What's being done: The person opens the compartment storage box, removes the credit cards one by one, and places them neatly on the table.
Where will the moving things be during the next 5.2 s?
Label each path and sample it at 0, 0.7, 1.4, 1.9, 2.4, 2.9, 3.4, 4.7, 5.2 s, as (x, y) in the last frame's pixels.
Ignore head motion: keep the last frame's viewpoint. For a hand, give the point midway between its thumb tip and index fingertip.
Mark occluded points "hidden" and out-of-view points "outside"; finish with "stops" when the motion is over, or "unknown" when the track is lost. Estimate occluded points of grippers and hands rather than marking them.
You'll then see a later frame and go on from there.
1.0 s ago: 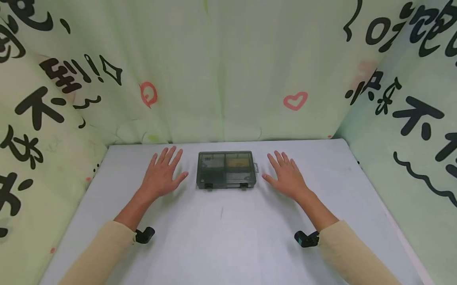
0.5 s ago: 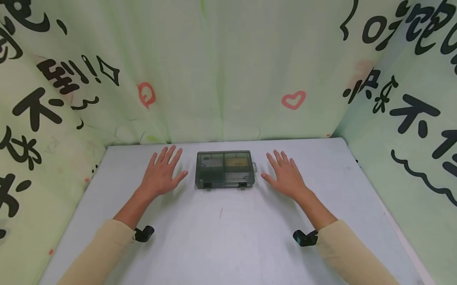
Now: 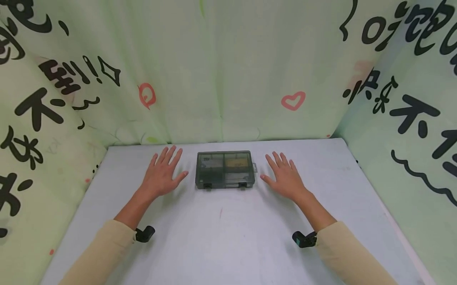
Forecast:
right hand: (269, 165) (265, 166) (260, 168) (256, 170) unknown

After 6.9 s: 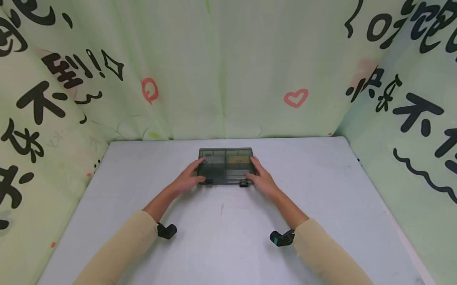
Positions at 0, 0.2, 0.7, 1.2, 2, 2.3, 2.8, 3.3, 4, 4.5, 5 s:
right hand: (255, 164) (254, 164) (254, 165) (254, 165) (255, 165) (254, 165) (254, 166) (256, 170) (257, 169) (258, 162) (260, 155)

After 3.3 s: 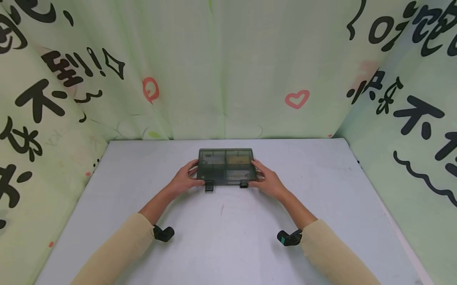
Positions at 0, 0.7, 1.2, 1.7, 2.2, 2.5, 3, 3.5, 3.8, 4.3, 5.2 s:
gray translucent compartment storage box: (226, 166) (226, 166) (226, 166) (226, 166) (226, 164) (226, 161) (227, 158) (227, 157) stops
right hand: (256, 171) (258, 169) (259, 163) (260, 156) (261, 147) (260, 144) (258, 143) (257, 145) (256, 147) (255, 149) (258, 157)

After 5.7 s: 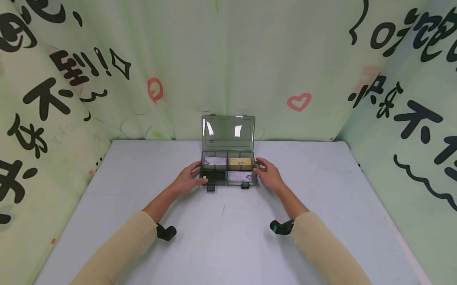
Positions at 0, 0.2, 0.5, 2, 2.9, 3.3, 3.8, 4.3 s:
right hand: (261, 163) (261, 162) (259, 159) (251, 160) (247, 161) (248, 161) (251, 163) (253, 162)

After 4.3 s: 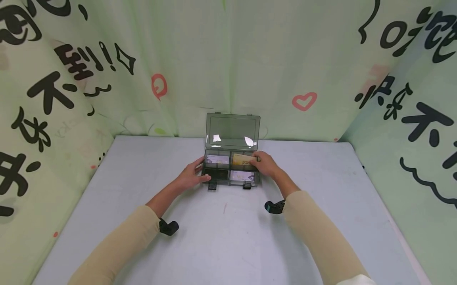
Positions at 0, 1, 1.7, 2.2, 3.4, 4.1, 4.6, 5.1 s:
yellow credit card: (243, 159) (258, 152) (271, 156) (272, 163) (269, 168) stops
right hand: (256, 161) (270, 152) (285, 153) (284, 159) (279, 165) (273, 162) (269, 163) (263, 168)

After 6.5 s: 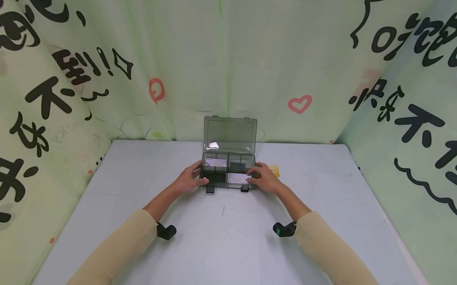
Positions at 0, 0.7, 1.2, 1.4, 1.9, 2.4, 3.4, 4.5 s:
light purple credit card: (240, 178) (240, 179) (241, 177) (244, 171) (249, 168) (254, 169) (268, 173) (271, 185)
right hand: (254, 176) (256, 179) (257, 174) (260, 171) (264, 168) (270, 167) (282, 170) (283, 179)

